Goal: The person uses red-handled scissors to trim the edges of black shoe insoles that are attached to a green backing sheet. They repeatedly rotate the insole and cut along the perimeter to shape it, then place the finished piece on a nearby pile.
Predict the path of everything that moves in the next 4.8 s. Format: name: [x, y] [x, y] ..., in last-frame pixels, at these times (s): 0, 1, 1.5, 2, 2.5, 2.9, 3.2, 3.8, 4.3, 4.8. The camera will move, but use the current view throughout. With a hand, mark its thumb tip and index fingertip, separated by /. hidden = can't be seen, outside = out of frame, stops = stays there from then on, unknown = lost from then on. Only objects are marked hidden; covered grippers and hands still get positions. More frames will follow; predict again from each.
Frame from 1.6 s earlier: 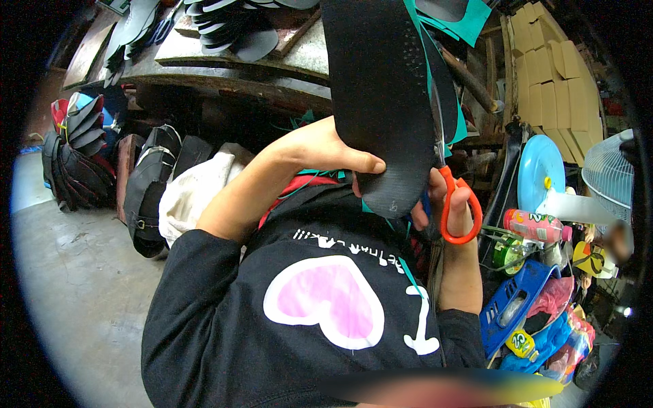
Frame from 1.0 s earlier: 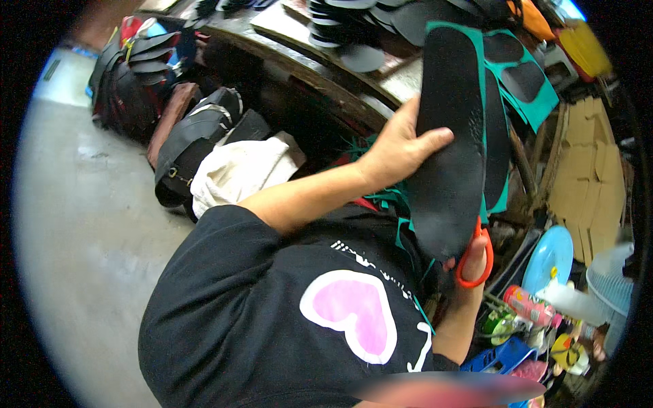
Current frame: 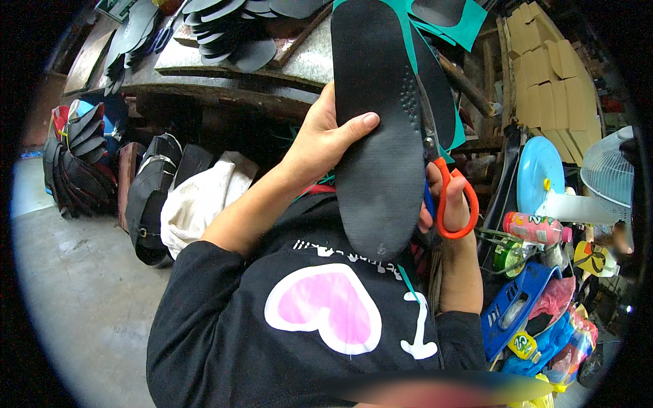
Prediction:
red-handled scissors: [434, 153] [440, 137] [450, 121] [452, 125] [447, 144] [441, 160] [426, 162] [429, 160] [408, 172] [469, 155]
black insole with green backing: [380, 128] [398, 123] [398, 131] [363, 144] [326, 148] [324, 141] [326, 121] [304, 105] [301, 70] outside
left hand: [380, 118]/[367, 80] [388, 49]/[396, 49] [407, 55]/[409, 64] [409, 88]/[399, 87] [379, 107]/[374, 93] [358, 55]/[384, 79] [377, 119]/[366, 58] [376, 129]/[382, 139] [367, 132]/[366, 133] outside
right hand: [469, 181]/[402, 176] [463, 162]/[417, 128] [484, 153]/[404, 138] [491, 163]/[416, 149] [487, 176]/[423, 178] [477, 190]/[430, 196] [442, 195]/[412, 191] [463, 194]/[404, 191] [408, 184]/[403, 196] [471, 176]/[452, 171]

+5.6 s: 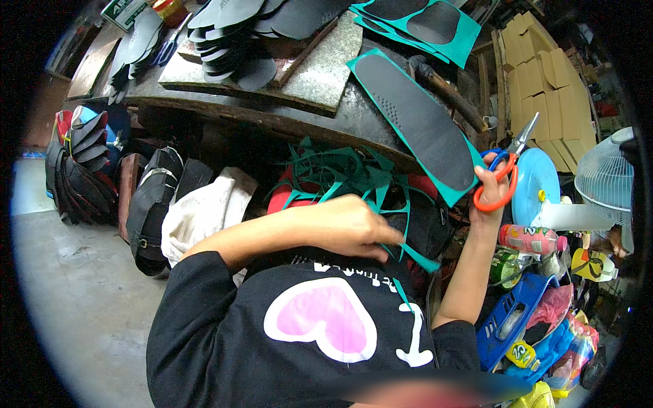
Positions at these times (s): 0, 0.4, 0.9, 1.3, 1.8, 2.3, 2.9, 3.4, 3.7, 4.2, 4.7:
red-handled scissors: [510, 158] [539, 188] [432, 208] [423, 210] [425, 205] [435, 202] [435, 202] [436, 195] [425, 196] [443, 212] [443, 189]
black insole with green backing: [416, 122] [407, 238] [381, 100] [373, 101] [369, 101] [391, 121] [383, 129] [391, 145] [381, 150] [400, 175] [401, 196]
left hand: [379, 261]/[401, 242] [352, 239]/[360, 213] [386, 142]/[380, 119] [398, 142]/[383, 119] [394, 143]/[380, 119] [409, 173]/[397, 141] [398, 153]/[384, 120] [402, 169]/[393, 134] [381, 125]/[378, 106] [405, 158]/[396, 136] [407, 181]/[401, 159]
right hand: [480, 167]/[489, 154] [503, 223]/[506, 200] [443, 238]/[409, 215] [453, 244]/[397, 217] [449, 241]/[398, 232] [464, 233]/[401, 213] [459, 225]/[399, 201] [465, 224]/[403, 211] [450, 225]/[408, 225] [455, 216]/[407, 185] [469, 209]/[406, 185]

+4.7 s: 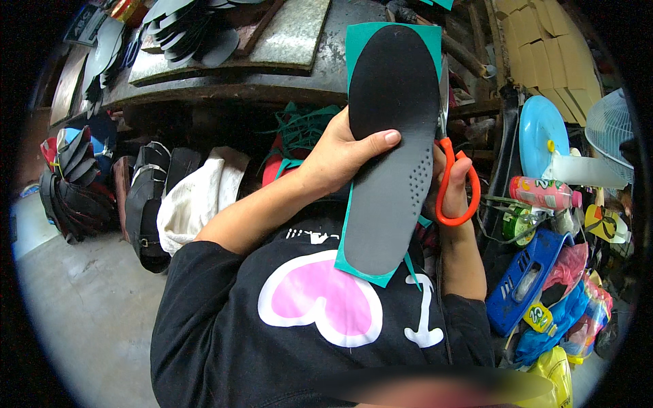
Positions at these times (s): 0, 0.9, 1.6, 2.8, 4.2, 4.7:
red-handled scissors: [443, 140] [447, 122] [444, 125] [432, 138] [427, 142] [426, 147]
black insole with green backing: [393, 151] [380, 140] [342, 149] [297, 71] [283, 56] [316, 60]
left hand: [399, 134]/[392, 110] [393, 82]/[387, 64] [378, 102]/[382, 84] [356, 103]/[367, 58] [357, 92]/[354, 81] [367, 120]/[364, 101]
right hand: [475, 162]/[402, 139] [479, 148]/[404, 135] [484, 158]/[411, 155] [455, 167]/[416, 169] [467, 179]/[413, 181] [464, 179]/[406, 184]

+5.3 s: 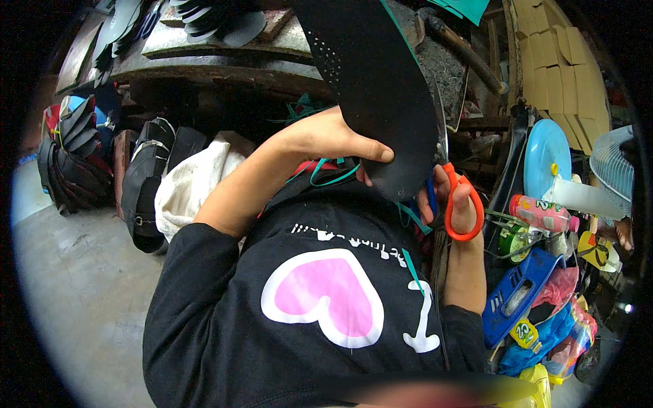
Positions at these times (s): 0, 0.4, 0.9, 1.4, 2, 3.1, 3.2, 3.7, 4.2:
red-handled scissors: [443, 158] [442, 162] [444, 157] [459, 151] [465, 132] [465, 137] [460, 139] [456, 154] [446, 137]
black insole with green backing: [369, 76] [382, 83] [392, 100] [409, 130] [413, 137] [342, 125] [341, 132] [338, 129] [316, 69]
left hand: [388, 150]/[391, 140] [376, 168]/[385, 154] [376, 182]/[384, 170] [422, 100]/[395, 45] [433, 105]/[416, 55] [396, 87]/[382, 83] [392, 103]/[383, 91] [363, 65]/[365, 79] [394, 84]/[402, 93]
right hand: [470, 192]/[419, 186] [467, 188]/[410, 174] [465, 188]/[412, 171] [475, 166]/[415, 139] [491, 161]/[427, 131] [504, 169]/[440, 172] [502, 172]/[437, 173] [495, 182]/[447, 190] [472, 172]/[419, 162]

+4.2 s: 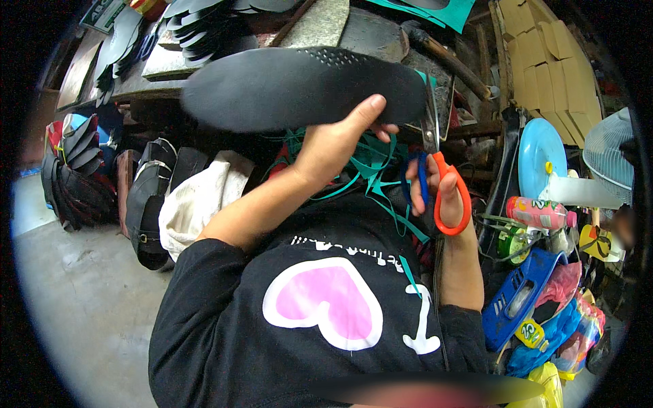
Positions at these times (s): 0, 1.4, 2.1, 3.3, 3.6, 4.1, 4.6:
red-handled scissors: [433, 146] [440, 154] [483, 24] [495, 126] [480, 144] [483, 139] [470, 135]
black insole with green backing: [306, 90] outside outside stops
green sheet with two black insoles: [431, 7] [431, 7] [431, 7] [380, 78] [372, 93] stops
left hand: [379, 99]/[388, 107] outside [408, 32]/outside [411, 221]/[437, 183] [404, 124]/[427, 89] [400, 108]/[400, 60] [388, 75]/[396, 38]
right hand: [458, 178]/[409, 172] [445, 167]/[429, 178] [462, 23]/[470, 34] [456, 143]/[469, 133] [445, 169]/[458, 152] [446, 164]/[461, 150] [432, 157]/[446, 142]

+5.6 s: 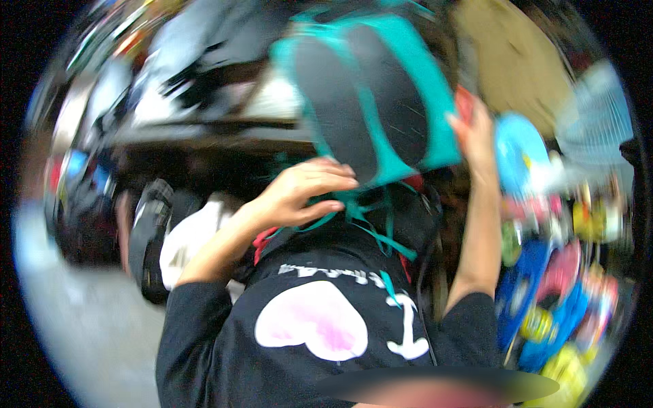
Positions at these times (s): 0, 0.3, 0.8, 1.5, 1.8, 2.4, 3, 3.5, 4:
red-handled scissors: [464, 100] [520, 96] [489, 93] [501, 125] [466, 142] [499, 134] [491, 171] [492, 173] [483, 177]
green sheet with two black insoles: [365, 100] [400, 72] [377, 69] [377, 72] [377, 72] [380, 99] [376, 127] stops
left hand: [338, 210]/[353, 185] [320, 161]/[316, 149] [280, 138]/[262, 150] [158, 42]/[128, 31] [355, 173]/[358, 129] [391, 221]/[406, 190] [375, 148]/[367, 107] [371, 161]/[391, 146] [338, 172]/[338, 169]
right hand: [450, 118]/[462, 96] [493, 103]/[504, 95] [468, 97]/[476, 99] [474, 132]/[483, 130] [445, 152]/[453, 148] [463, 143]/[479, 139] [456, 181]/[471, 175] [457, 181]/[474, 175] [450, 184]/[464, 180]

